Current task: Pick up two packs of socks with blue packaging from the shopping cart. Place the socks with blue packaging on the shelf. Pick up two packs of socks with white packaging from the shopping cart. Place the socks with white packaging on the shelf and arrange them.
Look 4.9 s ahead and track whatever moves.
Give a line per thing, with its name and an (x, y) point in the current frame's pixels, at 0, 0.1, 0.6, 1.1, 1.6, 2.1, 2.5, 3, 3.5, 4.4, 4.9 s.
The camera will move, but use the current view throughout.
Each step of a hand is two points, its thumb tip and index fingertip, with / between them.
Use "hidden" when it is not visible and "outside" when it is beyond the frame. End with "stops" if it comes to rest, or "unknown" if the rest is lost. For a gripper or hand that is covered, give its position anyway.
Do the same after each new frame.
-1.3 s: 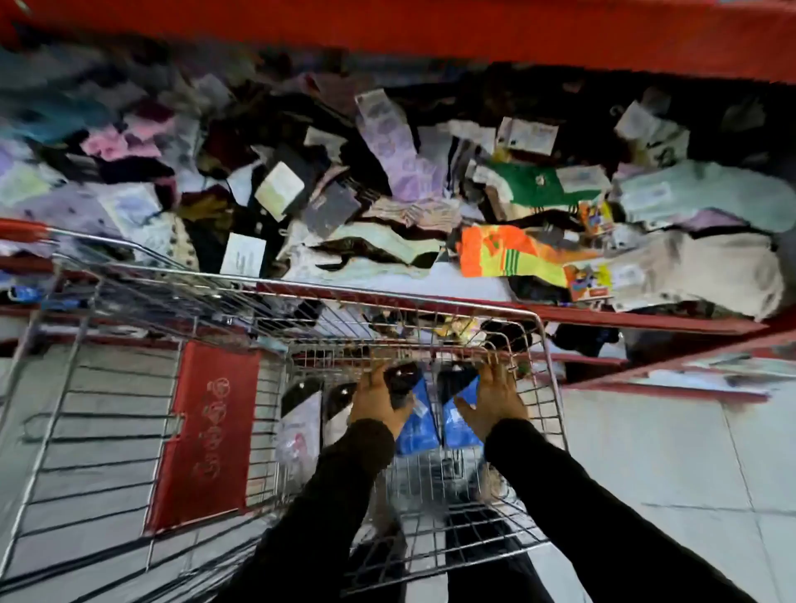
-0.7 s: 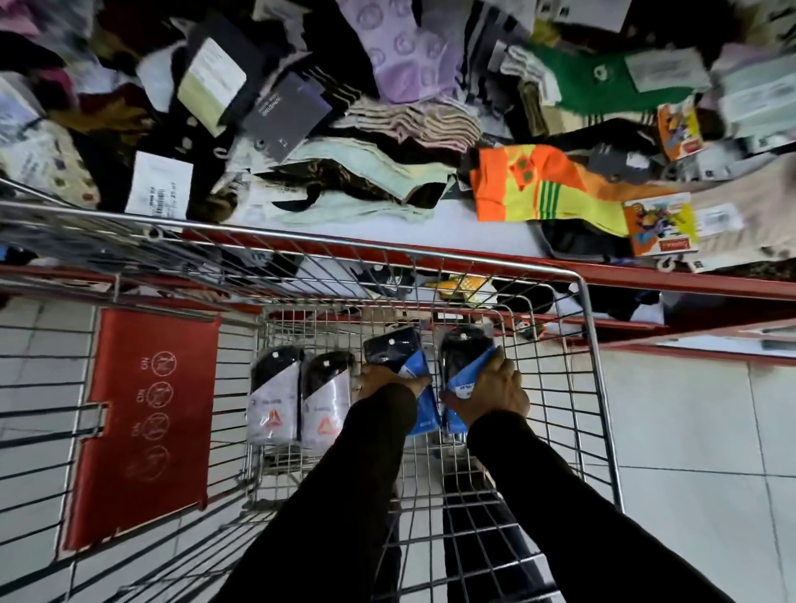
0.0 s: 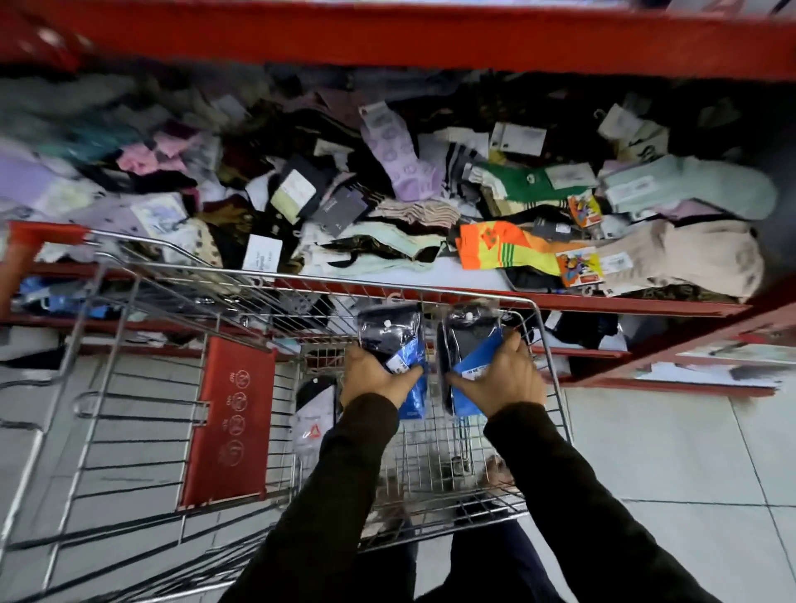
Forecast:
blue sock pack: (393, 358) (390, 340) (384, 182) outside outside outside stops
blue sock pack: (474, 358) (476, 341) (543, 178) outside outside outside stops
white Reebok sock pack: (313, 414) (313, 414) hidden hidden hidden hidden hidden (317, 407) (320, 407) (314, 318) (260, 106)
white Reebok sock pack: (356, 410) (356, 410) (356, 410) (356, 410) (356, 410) (356, 410) (356, 410) (353, 410) (360, 404) (402, 319) (446, 117)
left hand: (423, 367)/(364, 352) (421, 347)/(351, 324) (431, 202)/(302, 143) outside outside (452, 151)/(451, 130) (338, 347)/(330, 330) (330, 413)/(299, 406) (339, 417)/(296, 408) (347, 347)/(275, 324) (329, 165)/(190, 96)
right hand: (444, 372)/(509, 342) (445, 358)/(514, 328) (499, 219)/(617, 142) outside outside (519, 140)/(577, 80) (398, 346)/(436, 309) (341, 435)/(383, 395) (343, 443)/(382, 395) (377, 369)/(445, 305) (396, 210)/(493, 96)

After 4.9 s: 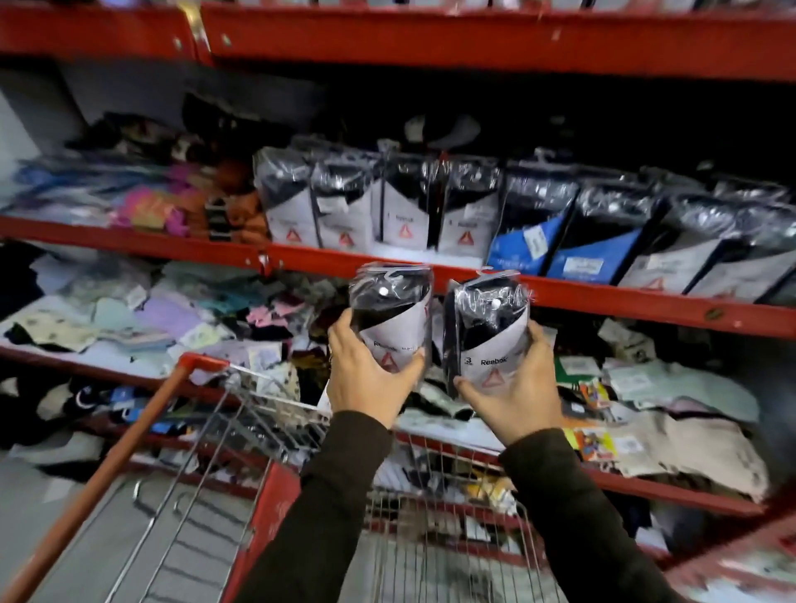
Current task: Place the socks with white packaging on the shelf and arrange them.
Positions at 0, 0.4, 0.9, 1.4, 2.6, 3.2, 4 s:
white Reebok sock pack: (391, 318) (405, 195) (399, 205) (402, 212) stops
white Reebok sock pack: (490, 333) (499, 205) (468, 205) (468, 212) stops
left hand: (421, 351)/(354, 309) (433, 224)/(370, 180) (428, 230)/(366, 198) (431, 241)/(370, 206) (415, 227)/(430, 155) (539, 223)/(551, 127) (542, 224)/(573, 154)
right hand: (456, 381)/(517, 324) (455, 255)/(528, 195) (434, 244)/(499, 201) (432, 249)/(497, 217) (458, 231)/(458, 157) (563, 233)/(602, 140) (592, 237)/(608, 169)

